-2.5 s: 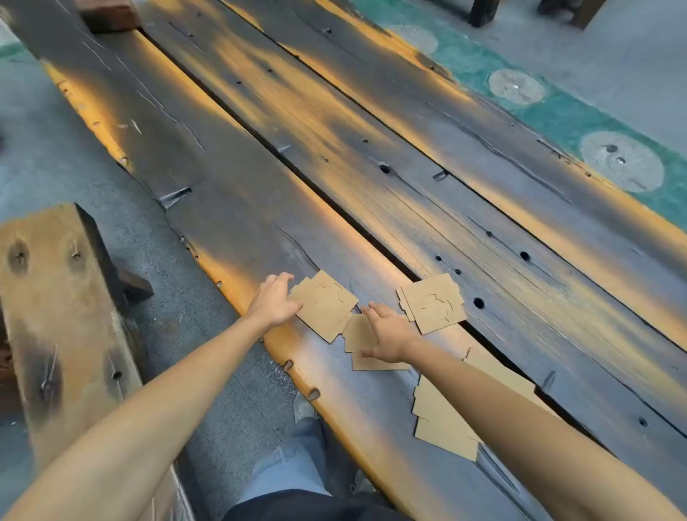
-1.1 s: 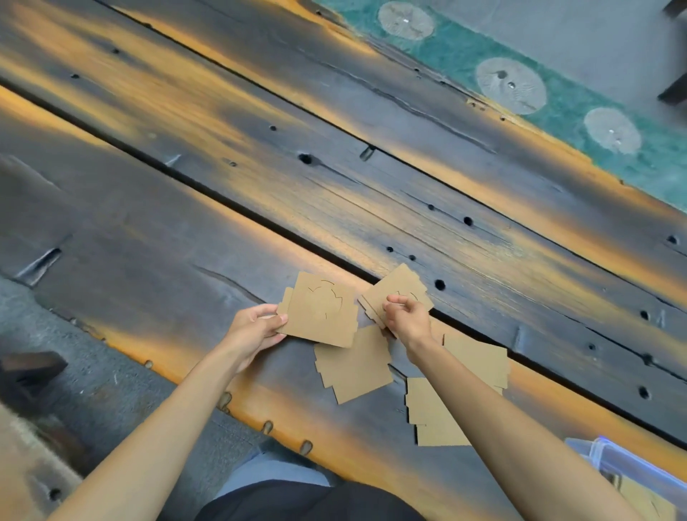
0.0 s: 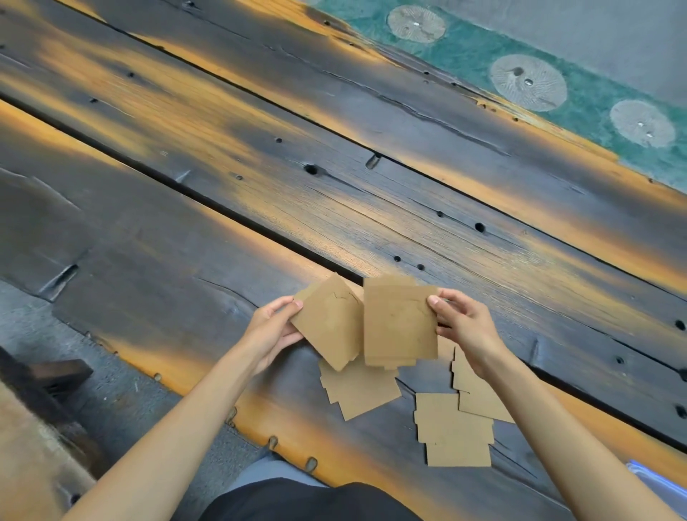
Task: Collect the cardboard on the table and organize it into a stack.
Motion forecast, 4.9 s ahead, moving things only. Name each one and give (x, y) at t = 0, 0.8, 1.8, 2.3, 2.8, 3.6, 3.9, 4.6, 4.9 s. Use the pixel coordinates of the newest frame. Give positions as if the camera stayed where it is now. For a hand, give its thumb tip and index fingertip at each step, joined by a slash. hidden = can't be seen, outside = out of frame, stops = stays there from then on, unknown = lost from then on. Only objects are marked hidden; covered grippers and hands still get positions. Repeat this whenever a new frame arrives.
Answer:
flat brown cardboard piece: (328, 319) (325, 408) (287, 400) hidden hidden hidden hidden hidden hidden
flat brown cardboard piece: (399, 321) (340, 356) (265, 364) (305, 358) hidden hidden hidden hidden hidden
flat brown cardboard piece: (362, 388) (362, 388) (364, 391) (336, 330) (320, 346) (344, 356) (360, 362) (382, 370) (389, 370)
flat brown cardboard piece: (479, 391) (479, 391) (479, 391) (479, 391) (479, 391) (479, 391) (479, 391) (481, 381) (485, 366)
left hand: (301, 304)/(307, 301) (310, 349)/(318, 330) (246, 368)/(245, 349) (289, 365)/(286, 337) (303, 368)/(306, 332) (325, 372)/(325, 342) (332, 369)/(331, 347) (351, 374)/(352, 352) (360, 374)/(360, 349)
right hand: (432, 297)/(427, 294) (364, 316)/(367, 315) (380, 370)/(370, 351) (369, 348)/(361, 330) (342, 393)/(324, 366) (351, 402)/(335, 377) (406, 390)/(399, 374) (496, 420)/(486, 362) (493, 388)/(486, 373)

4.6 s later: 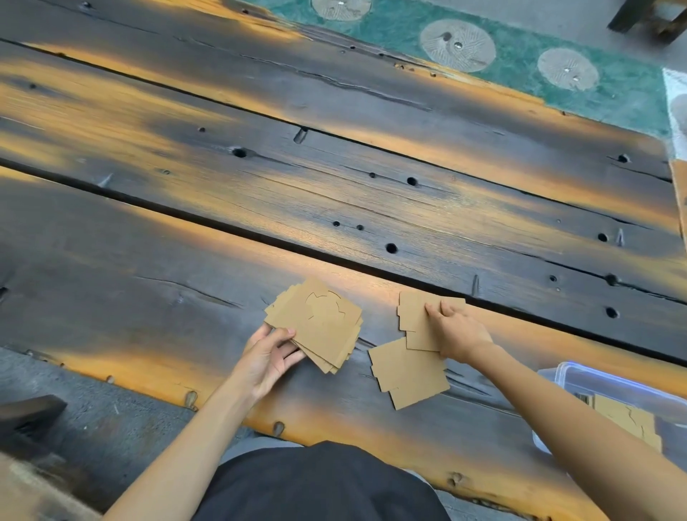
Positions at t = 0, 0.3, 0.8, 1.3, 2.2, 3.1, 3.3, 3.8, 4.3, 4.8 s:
flat brown cardboard piece: (427, 319) (423, 302) (339, 320) (316, 333) (296, 325) (274, 306) hidden hidden hidden hidden
flat brown cardboard piece: (409, 372) (409, 372) (409, 372) (409, 372) (400, 371) (325, 329) (310, 333) (308, 335) (336, 336) (404, 373)
left hand: (295, 332)/(295, 313) (303, 330)/(303, 309) (299, 332)/(304, 308) (293, 339)/(309, 324) (271, 336)/(279, 317) (273, 331)/(282, 313) (271, 336)/(286, 315) (277, 336)/(288, 316) (300, 329)/(306, 313) (367, 349)/(373, 324)
right hand: (446, 352)/(431, 302) (435, 321)/(429, 311) (374, 311)/(367, 305) (347, 317)/(349, 312) (431, 412)/(400, 344) (361, 310)/(356, 304) (345, 310)/(341, 308) (343, 313)/(359, 301) (355, 348)/(380, 322) (426, 387)/(444, 353)

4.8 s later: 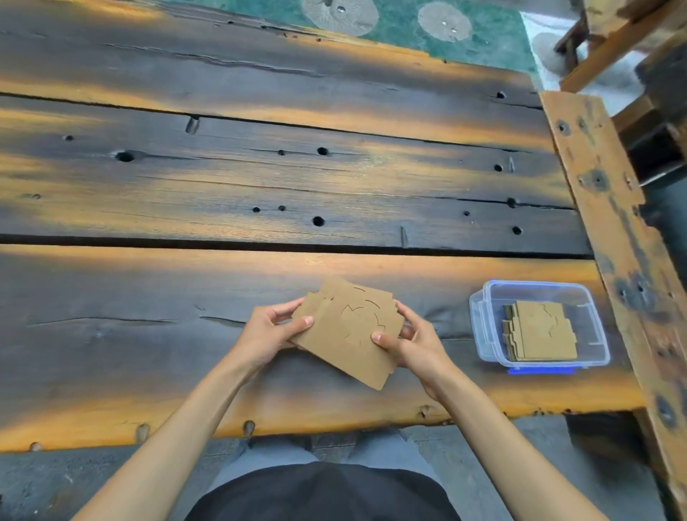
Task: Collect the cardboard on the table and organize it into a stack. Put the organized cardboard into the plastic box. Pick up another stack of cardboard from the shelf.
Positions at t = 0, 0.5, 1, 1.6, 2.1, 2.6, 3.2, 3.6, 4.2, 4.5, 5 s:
flat brown cardboard piece: (350, 332) (464, 328) (565, 317) (556, 332) (557, 331) (565, 334) (565, 334) (565, 334) hidden hidden hidden
left hand: (311, 321)/(311, 297) (419, 319)/(418, 301) (521, 320)/(508, 305) (523, 338)/(514, 326) (522, 337)/(505, 326) (526, 291)/(505, 273) (486, 307)/(442, 247) (446, 362)/(377, 324) outside outside unknown
right hand: (374, 338)/(384, 303) (479, 332)/(485, 296) (572, 315)/(568, 279) (562, 326)/(559, 300) (573, 320)/(563, 307) (572, 277)/(572, 262) (504, 272)/(490, 214) (457, 337)/(423, 267) outside outside unknown

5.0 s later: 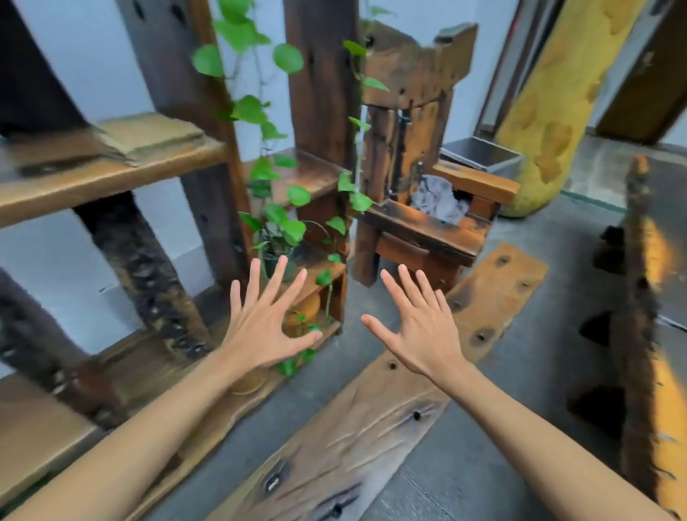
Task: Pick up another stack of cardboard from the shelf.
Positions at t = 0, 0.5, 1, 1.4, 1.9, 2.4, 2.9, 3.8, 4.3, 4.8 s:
stack of brown cardboard: (148, 135) (148, 135) (148, 135) (145, 134) (153, 138) (167, 141) (257, 154) (519, 261) (673, 407) outside
left hand: (321, 334)/(304, 270) (151, 216)/(123, 164) (51, 90)/(71, 129) (52, 85)/(70, 139) (91, 127)/(95, 142) (121, 156)/(121, 149) (213, 169)/(217, 158) (468, 260)/(478, 251) (605, 377)/(614, 371) outside
right hand: (367, 315)/(386, 271) (230, 214)/(246, 178) (180, 104)/(200, 109) (188, 117)/(201, 134) (195, 138)/(198, 143) (206, 139)/(214, 150) (297, 153)/(299, 164) (573, 285)/(555, 288) outside outside

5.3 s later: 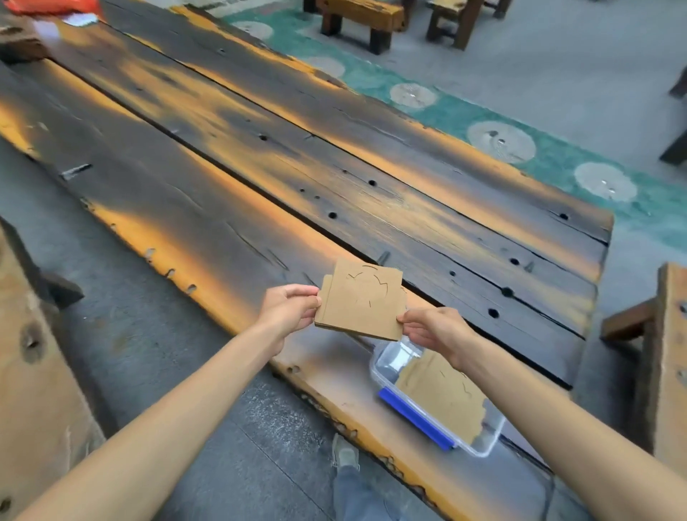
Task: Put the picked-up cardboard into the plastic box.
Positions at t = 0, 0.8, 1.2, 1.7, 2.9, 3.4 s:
stack of brown cardboard: (363, 300) (454, 379) (451, 392) (446, 394) (452, 400) (451, 399)
left hand: (318, 305)/(318, 294) (423, 360)/(423, 347) (413, 378)/(419, 370) (447, 370)/(422, 362) (459, 394)/(426, 392) (457, 393)/(418, 387)
right hand: (398, 318)/(401, 321) (490, 419)/(486, 410) (485, 431)/(494, 433) (446, 390)/(452, 349) (448, 393)/(447, 374) (448, 397)/(444, 372)

